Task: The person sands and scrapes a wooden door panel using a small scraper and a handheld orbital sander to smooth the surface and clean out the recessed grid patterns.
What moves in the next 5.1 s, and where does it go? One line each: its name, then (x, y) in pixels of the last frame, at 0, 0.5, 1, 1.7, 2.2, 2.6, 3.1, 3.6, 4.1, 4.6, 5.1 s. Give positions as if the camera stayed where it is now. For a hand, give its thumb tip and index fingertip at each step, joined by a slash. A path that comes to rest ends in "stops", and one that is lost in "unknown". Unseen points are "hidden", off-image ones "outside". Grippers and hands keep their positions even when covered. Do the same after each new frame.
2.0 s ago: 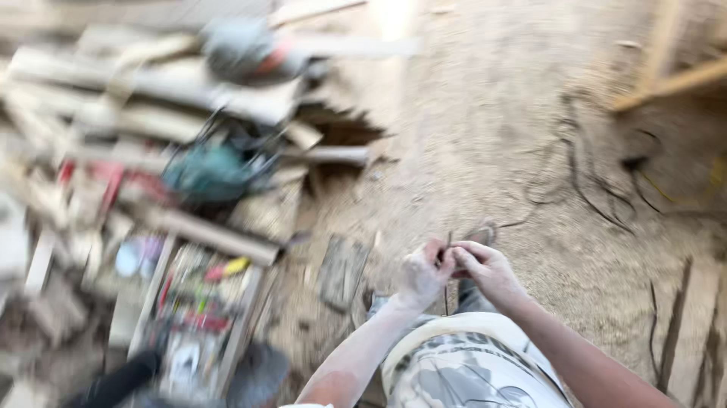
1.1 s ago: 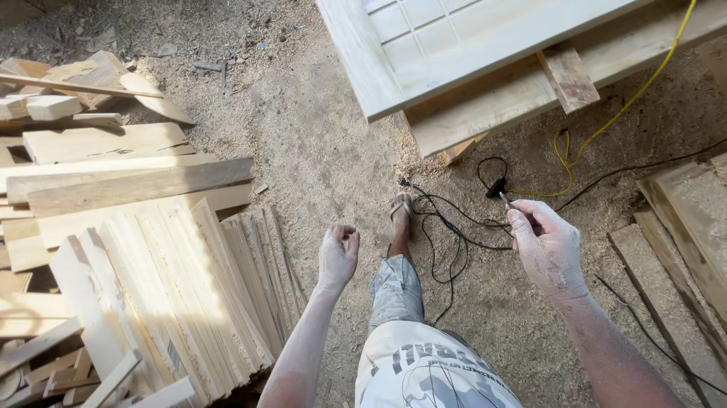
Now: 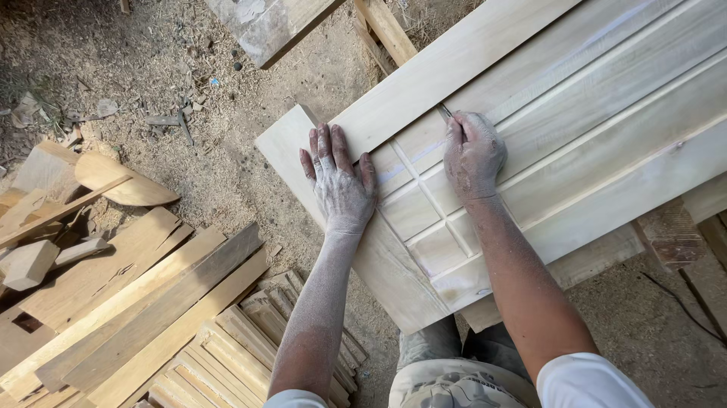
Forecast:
small thin metal scraper: (448, 113) (446, 116) (445, 111) (445, 110) (445, 112) (446, 110) (447, 112) (447, 107) (400, 145) stops
right hand: (453, 120)/(455, 115) (456, 123)/(455, 116) (452, 116)/(455, 110) (452, 121)/(454, 111) (454, 121)/(455, 111) (458, 116)/(457, 111) (454, 121)/(454, 114) (455, 113)/(456, 105) (407, 153)/(407, 147) stops

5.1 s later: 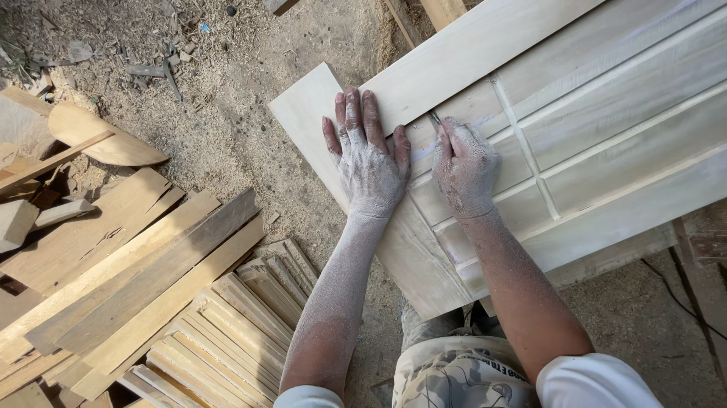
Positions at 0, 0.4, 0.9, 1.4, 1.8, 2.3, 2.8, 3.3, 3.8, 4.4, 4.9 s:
small thin metal scraper: (436, 119) (436, 116) (436, 112) (438, 113) (436, 117) (435, 112) (434, 114) (435, 117) (430, 118) (416, 192) (410, 183)
left hand: (400, 129)/(363, 95) (397, 130)/(362, 94) (397, 122)/(361, 85) (397, 127)/(361, 93) (399, 127)/(363, 91) (398, 125)/(363, 89) (396, 125)/(360, 89) (398, 126)/(363, 90) (395, 127)/(361, 91) (340, 140)/(342, 116) (348, 136)/(351, 118)
right hand: (443, 127)/(446, 118) (448, 120)/(447, 114) (443, 117)/(443, 113) (451, 121)/(448, 112) (440, 123)/(442, 119) (445, 112)/(443, 104) (446, 122)/(445, 114) (445, 131)/(445, 122) (439, 128)/(438, 120) (428, 200)/(428, 194) (421, 191)/(417, 182)

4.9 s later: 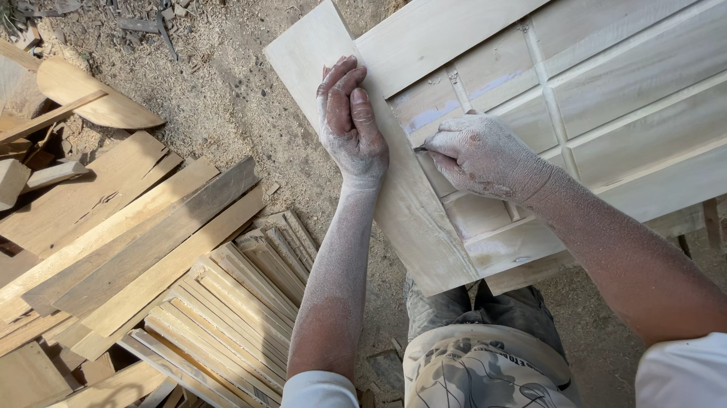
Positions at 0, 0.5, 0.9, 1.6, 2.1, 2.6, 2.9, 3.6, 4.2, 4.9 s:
small thin metal scraper: (421, 148) (422, 149) (421, 150) (423, 156) (412, 156) (410, 150) (448, 148) (442, 147) (447, 144) (436, 147)
right hand: (433, 158)/(429, 149) (431, 154)/(430, 148) (430, 153)/(433, 150) (439, 168)/(434, 156) (423, 164)/(421, 166) (416, 183)/(419, 165) (457, 166)/(449, 156) (439, 162)/(441, 159) (453, 153)/(458, 147) (459, 155)/(454, 147)

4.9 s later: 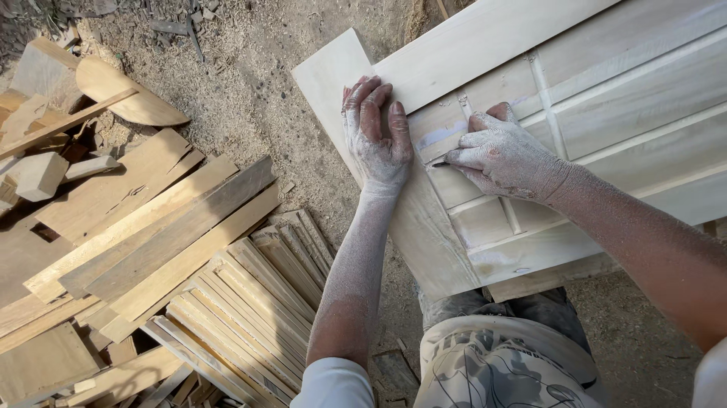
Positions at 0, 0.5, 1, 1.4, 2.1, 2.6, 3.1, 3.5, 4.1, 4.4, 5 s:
right hand: (461, 172)/(457, 164) (455, 177)/(446, 169) (456, 178)/(447, 167) (454, 176)/(443, 165) (449, 176)/(442, 167) (455, 176)/(451, 166) (460, 174)/(448, 159) (460, 178)/(446, 165) stops

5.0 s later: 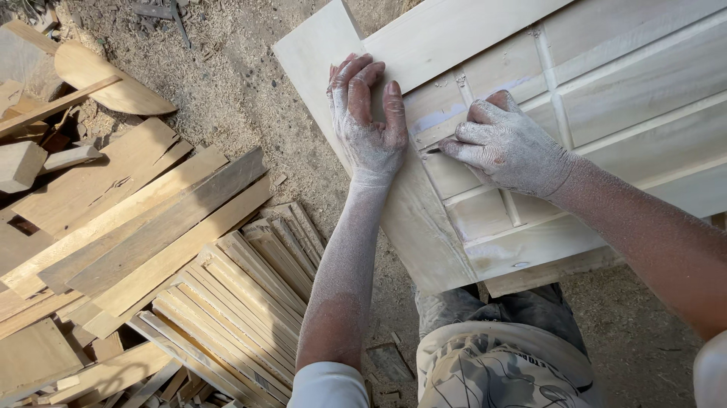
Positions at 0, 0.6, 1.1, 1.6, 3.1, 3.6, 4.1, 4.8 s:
small thin metal scraper: (434, 150) (640, 321) (655, 310) (559, 61) outside hidden hidden hidden
left hand: (390, 82)/(380, 66) (418, 111)/(393, 70) (506, 259)/(496, 216) (185, 223)/(187, 211) outside unknown
right hand: (461, 160)/(446, 145) (648, 324)/(647, 313) (641, 315)/(643, 307) (542, 75)/(543, 76) outside outside unknown

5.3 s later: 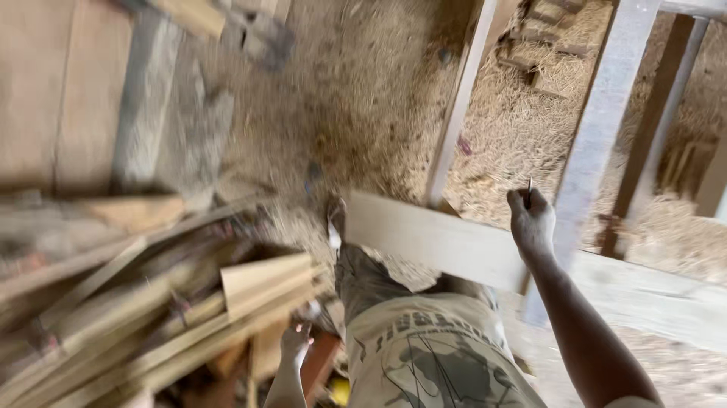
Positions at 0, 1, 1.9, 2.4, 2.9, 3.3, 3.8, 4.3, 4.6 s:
small thin metal scraper: (528, 190) (438, 209) (441, 198) (443, 192) (438, 221) (470, 375) outside outside outside
folded red sandpaper piece: (463, 145) hidden hidden (404, 124) (370, 68) (419, 167) (589, 233) outside outside
left hand: (321, 320)/(316, 306) (395, 128)/(393, 130) (470, 154)/(476, 152) (404, 126)/(413, 127) (391, 69)/(397, 62) (420, 180)/(419, 170) (590, 251)/(580, 247) outside outside
right hand: (513, 195)/(514, 201) (432, 204)/(441, 206) unknown

